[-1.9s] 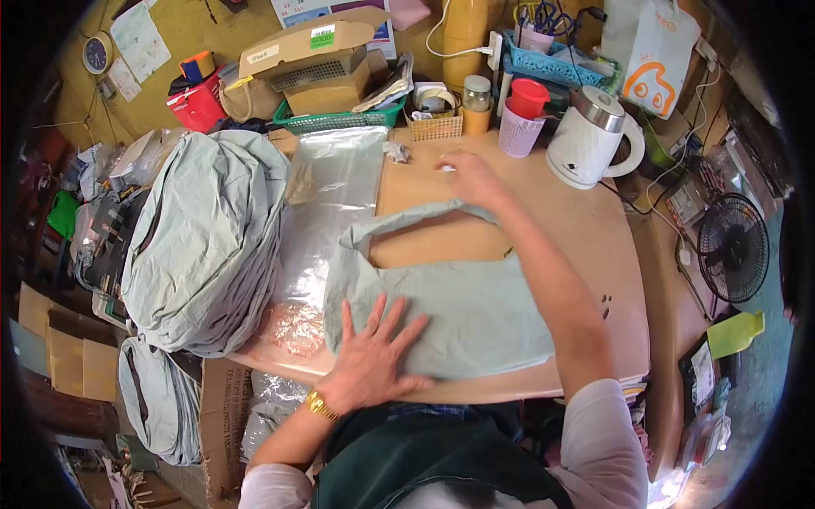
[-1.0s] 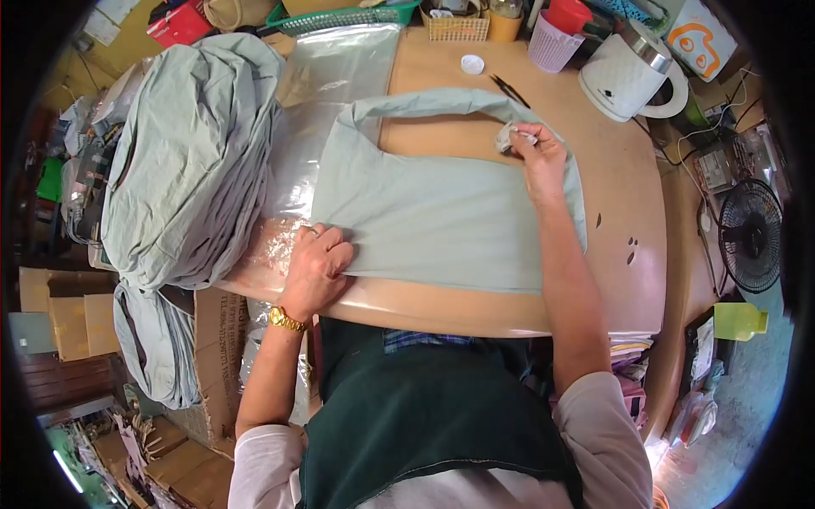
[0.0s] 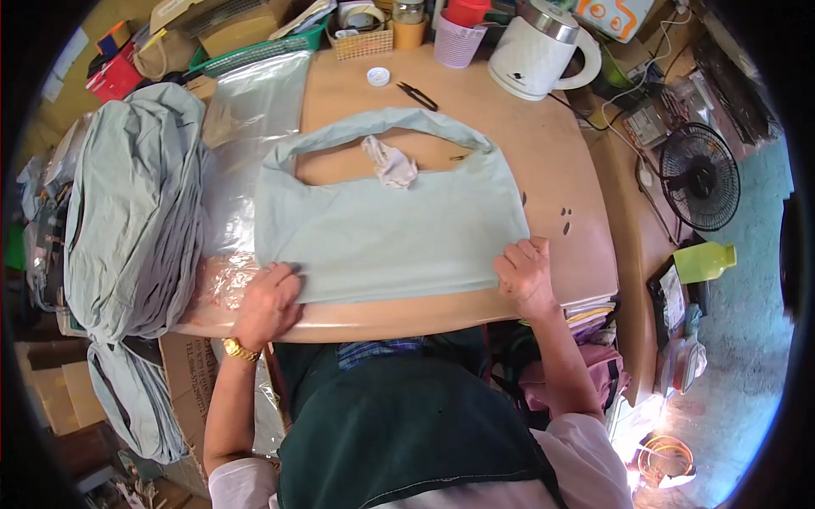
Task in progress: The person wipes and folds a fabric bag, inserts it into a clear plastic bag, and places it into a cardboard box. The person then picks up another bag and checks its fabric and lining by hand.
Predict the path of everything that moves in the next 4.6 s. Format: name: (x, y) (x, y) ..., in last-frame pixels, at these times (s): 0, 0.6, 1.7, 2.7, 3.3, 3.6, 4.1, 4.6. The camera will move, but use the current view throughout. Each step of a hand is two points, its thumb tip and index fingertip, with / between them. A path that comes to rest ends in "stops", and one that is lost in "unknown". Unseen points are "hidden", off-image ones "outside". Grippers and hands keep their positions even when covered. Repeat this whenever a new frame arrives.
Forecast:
pale green fabric shoulder bag: (395, 235) (386, 240) hidden (363, 250) (363, 249) (371, 250) stops
small crumpled white wiping cloth: (391, 164) (391, 164) (370, 187) (401, 187) (445, 153) (411, 181) stops
left hand: (294, 300)/(291, 292) (347, 258)/(319, 210) unknown
right hand: (505, 271)/(502, 273) (456, 283)/(451, 235) (390, 208)/(385, 205) (421, 203)/(407, 192) (455, 162)/(461, 154) (426, 197)/(423, 188) (422, 198)/(412, 192) (422, 198)/(415, 192)

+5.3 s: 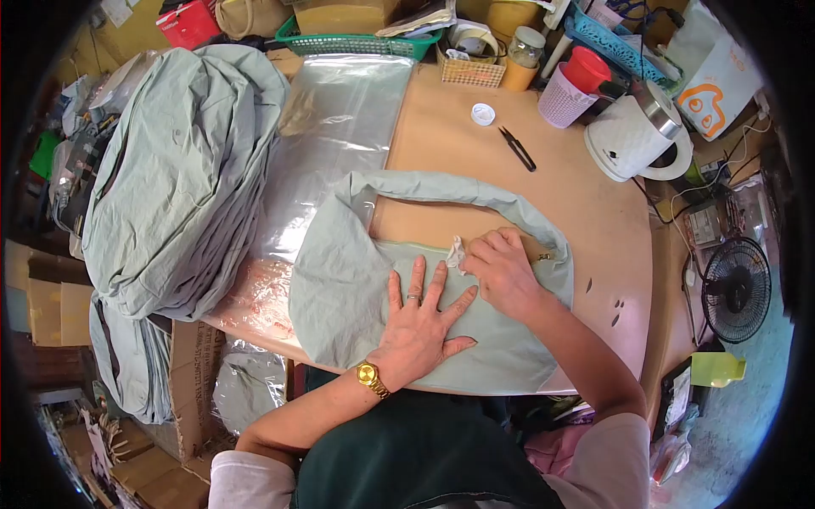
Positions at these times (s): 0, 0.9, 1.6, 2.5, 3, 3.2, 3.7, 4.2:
pale green fabric shoulder bag: (430, 309) (422, 311) (438, 318) (440, 300) (457, 297) (447, 282) (472, 272) (472, 272)
small crumpled white wiping cloth: (457, 255) (439, 243) (493, 243) (481, 112) stops
clear plastic bag: (321, 172) (321, 172) (321, 172) (321, 172) (321, 172) (321, 172) (302, 192) (287, 194)
left hand: (472, 343)/(474, 291) (469, 341)/(468, 291) (436, 325)/(442, 290) (438, 317)/(456, 278) (421, 263)/(410, 208) (393, 241)/(385, 199) (292, 335)/(283, 304) (244, 282)/(230, 263)
right hand: (471, 274)/(467, 267) (455, 267)/(447, 260) (501, 261)/(500, 252) (463, 147)/(474, 109) (492, 299)/(519, 252) (495, 271)/(516, 231) (351, 314)/(350, 269) (293, 323)/(296, 317)

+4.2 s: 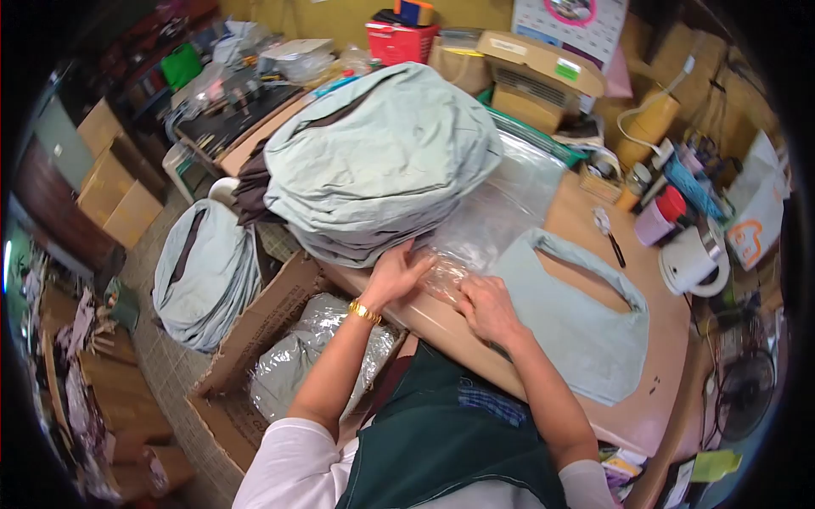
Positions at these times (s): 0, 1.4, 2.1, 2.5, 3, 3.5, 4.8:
clear plastic bag: (490, 216) (485, 223) (482, 217) (485, 210) (485, 210) (480, 210) (471, 233)
left hand: (430, 259)/(411, 243) (453, 262)/(456, 247) (461, 218)/(460, 204) (439, 220)/(437, 208) (438, 222)/(437, 220) (426, 221)/(423, 209) (412, 296)/(406, 262)
right hand: (461, 303)/(466, 299) (431, 363)/(439, 355) (454, 238)/(455, 228) (442, 230)/(453, 208) (450, 228)/(455, 229) (428, 251)/(442, 218) (412, 270)/(419, 243)

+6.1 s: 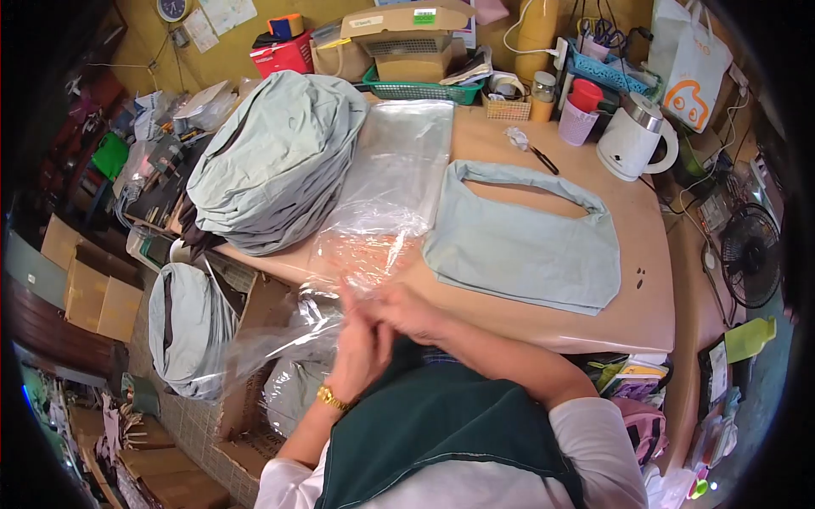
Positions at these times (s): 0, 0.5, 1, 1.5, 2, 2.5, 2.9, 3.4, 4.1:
clear plastic bag: (312, 324) (448, 303) (480, 319) (463, 300) (447, 296) (443, 304) (446, 307) (448, 311) (415, 298)
left hand: (384, 322)/(336, 281) (440, 297)/(420, 277) (494, 296)/(484, 290) (472, 266)/(478, 293) (451, 255)/(444, 257) (434, 244)/(436, 247) (450, 254)/(453, 257) (467, 281)/(462, 289) (420, 249)/(408, 263)
right hand: (357, 302)/(353, 319) (546, 277)/(541, 281) (486, 287)/(501, 270) (470, 274)/(481, 276) (483, 250)/(493, 263) (494, 256)/(495, 265) (496, 256)/(503, 266) (498, 266)/(505, 271) (518, 369)/(516, 349)

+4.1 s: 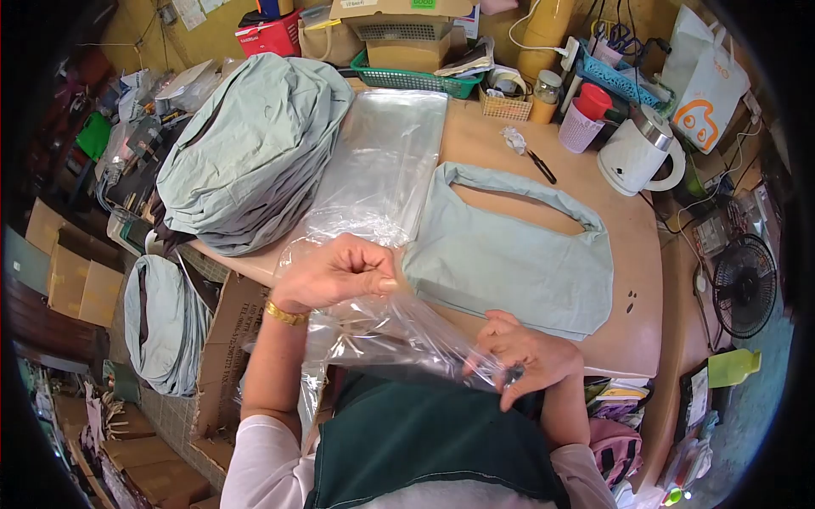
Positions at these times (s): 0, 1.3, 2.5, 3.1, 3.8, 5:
clear plastic bag: (388, 333) (470, 329) (428, 290) (453, 308) (438, 284) (420, 133)
left hand: (396, 285)/(382, 297) (377, 293)/(373, 296) (352, 199)/(370, 207) (393, 292)/(393, 298) (316, 213)/(346, 234) (465, 269)/(452, 246)
right hand: (497, 409)/(497, 386) (656, 332)/(623, 339) (535, 335)/(524, 325) (617, 282)/(589, 274) (540, 318)/(535, 308) (495, 279)/(504, 236)

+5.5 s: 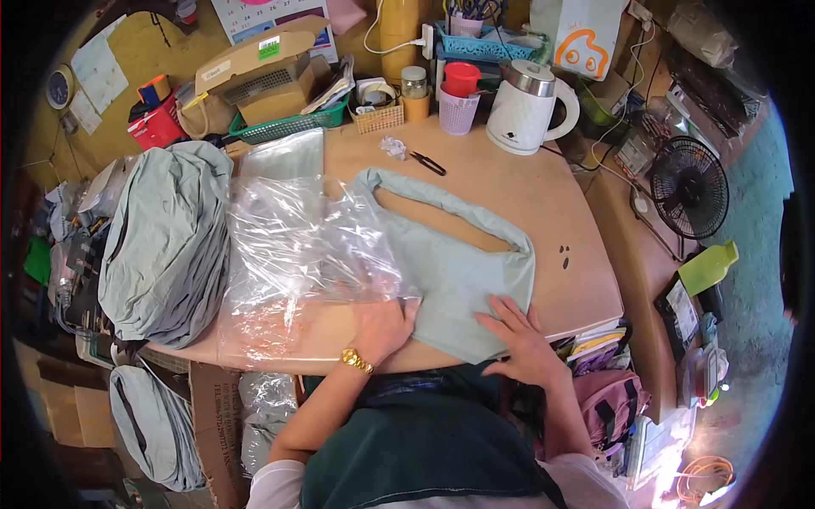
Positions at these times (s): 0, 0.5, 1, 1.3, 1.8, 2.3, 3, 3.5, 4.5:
pale green fabric shoulder bag: (439, 277) (475, 299) (441, 308) (488, 265) (405, 282) (263, 259) (482, 268) (453, 285) (522, 257)
clear plastic bag: (316, 244) (358, 258) (266, 292) (310, 256) (287, 218) (284, 249) (468, 256) (437, 274) (517, 268)
left hand: (416, 295)/(392, 270) (432, 360)/(422, 324) (182, 358)/(169, 311) (246, 267)/(247, 238) (260, 288)/(257, 217) (358, 346)/(382, 305) (443, 351)/(465, 306) (395, 399)/(440, 356) (515, 307)/(528, 242)
right hand: (490, 357)/(483, 318) (452, 263)/(445, 255) (421, 272)/(419, 260) (525, 231)/(533, 221) (475, 241)/(475, 241) (311, 228)/(307, 212) (454, 276)/(445, 261) (399, 277)/(397, 234) (460, 207)/(475, 188)

